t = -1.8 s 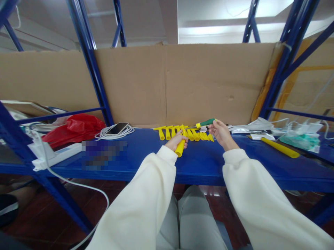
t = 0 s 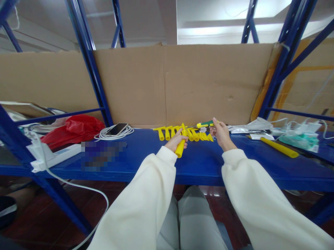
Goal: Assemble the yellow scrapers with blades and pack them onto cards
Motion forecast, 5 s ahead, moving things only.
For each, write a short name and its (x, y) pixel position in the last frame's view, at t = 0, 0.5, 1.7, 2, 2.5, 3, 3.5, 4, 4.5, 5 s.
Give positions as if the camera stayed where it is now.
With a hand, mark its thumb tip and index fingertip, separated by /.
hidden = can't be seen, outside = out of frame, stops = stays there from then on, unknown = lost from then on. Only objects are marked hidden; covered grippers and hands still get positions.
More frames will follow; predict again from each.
green and yellow screwdriver: (204, 125) (203, 125) (204, 124) (204, 126) (203, 124) (204, 124) (201, 133) (193, 143) stops
right hand: (211, 116)/(215, 124) (212, 114)/(212, 122) (211, 115)/(214, 124) (212, 115)/(211, 121) (210, 115)/(214, 123) (212, 115)/(216, 123) (203, 125)/(207, 129) (195, 141)/(199, 141) (196, 140)/(201, 141) (198, 140)/(200, 142)

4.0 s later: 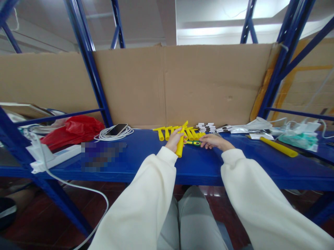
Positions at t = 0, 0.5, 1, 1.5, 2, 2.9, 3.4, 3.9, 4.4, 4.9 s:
black and white packaging card: hidden hidden hidden hidden hidden hidden (225, 128) (224, 128) (215, 112) (184, 126)
left hand: (183, 134)/(181, 127) (183, 136)/(182, 129) (183, 135)/(178, 130) (182, 137)/(178, 132) (182, 137)/(180, 134) (182, 137)/(179, 134) (179, 135)/(177, 131) (180, 135)/(177, 131) (179, 132)/(176, 129) (176, 128)/(176, 128)
right hand: (195, 141)/(199, 141) (196, 140)/(200, 141) (198, 140)/(200, 142) (198, 140)/(200, 142) (198, 140)/(200, 143) (204, 134)/(203, 136) (224, 130)/(224, 127) (222, 130)/(223, 129) (216, 116)/(218, 112) (187, 132)/(184, 127)

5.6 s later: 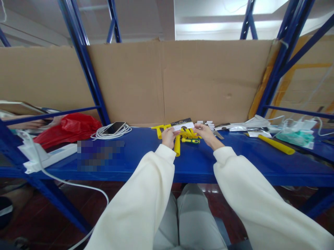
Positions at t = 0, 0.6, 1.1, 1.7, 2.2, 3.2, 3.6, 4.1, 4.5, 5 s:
yellow scraper: (177, 145) (178, 145) (174, 139) (167, 132) (167, 130) (190, 144) (190, 148) (198, 146) (201, 144) (197, 144)
black and white packaging card: (182, 124) (186, 120) (188, 120) (187, 125) (182, 130) (183, 128) (184, 127) (185, 127) (187, 128) (184, 130)
left hand: (174, 127)/(174, 126) (178, 135)/(175, 129) (174, 129)/(170, 127) (161, 128)/(158, 127) (165, 125)/(162, 126) (182, 127)/(180, 125) (177, 125)/(180, 125) (173, 124)/(178, 126) (182, 131)/(180, 125) (177, 132)/(176, 127)
right hand: (190, 129)/(192, 127) (192, 126)/(195, 128) (193, 124)/(197, 127) (194, 126)/(199, 129) (190, 133)/(193, 133) (189, 132)/(195, 132) (189, 130)/(195, 132) (191, 128)/(197, 129) (195, 128)/(199, 126) (190, 132)/(194, 130)

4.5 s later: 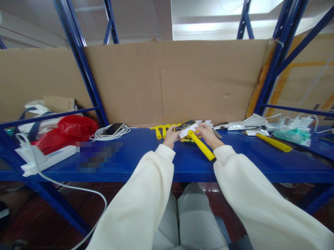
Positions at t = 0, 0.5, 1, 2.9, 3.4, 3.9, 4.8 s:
yellow scraper: (200, 144) (196, 144) (199, 145) (256, 136) (259, 136) (260, 135) (270, 141)
black and white packaging card: (186, 128) (183, 130) (184, 130) (250, 129) (253, 129) (254, 129) (256, 129)
left hand: (181, 131)/(179, 125) (176, 131)/(175, 127) (179, 129)/(178, 126) (180, 132)/(178, 126) (180, 132)/(179, 127) (181, 132)/(182, 128) (170, 133)/(168, 128)
right hand: (194, 128)/(198, 125) (189, 132)/(193, 130) (186, 135)/(190, 131) (254, 134)/(252, 133) (255, 135)/(259, 134) (256, 133)/(259, 134) (199, 133)/(197, 137)

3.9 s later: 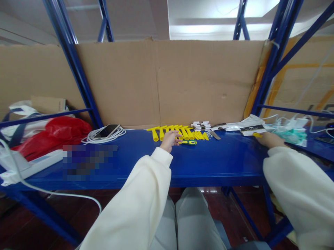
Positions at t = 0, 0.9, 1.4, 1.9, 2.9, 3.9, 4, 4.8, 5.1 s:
yellow scraper: (258, 136) (270, 143) stops
yellow scraper: (154, 135) (154, 135) (154, 133) (158, 134) (184, 137) (172, 141) stops
left hand: (179, 134)/(179, 130) (166, 135)/(164, 130) (161, 140)/(160, 135) (161, 132)/(160, 131) (179, 142)/(180, 135) (174, 140)/(171, 137) stops
right hand: (254, 134)/(257, 135) (197, 135)/(195, 139) (197, 136)/(197, 140) (197, 136)/(197, 140) (195, 131)/(193, 125) (190, 143)/(188, 142) (190, 142)/(189, 142) unknown

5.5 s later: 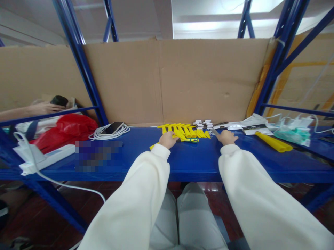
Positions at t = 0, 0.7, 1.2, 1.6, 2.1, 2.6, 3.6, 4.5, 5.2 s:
steel scraper blade: (216, 133) (216, 132) (216, 132) (216, 128) (185, 132) (188, 132) (189, 133) (193, 136) (193, 136)
left hand: (177, 137)/(175, 134) (177, 137)/(175, 134) (177, 137)/(175, 134) (178, 138)/(176, 134) (180, 137)/(179, 133) (180, 136)/(180, 132) (183, 137)/(183, 133) (186, 139)/(187, 136) (186, 139)/(186, 135)
right hand: (216, 133)/(222, 134) (218, 135)/(221, 133) (217, 135)/(220, 134) (213, 128)/(214, 129) (190, 135)/(192, 137) (188, 136)/(190, 139) (188, 133)/(192, 137) (200, 128)/(200, 131) unknown

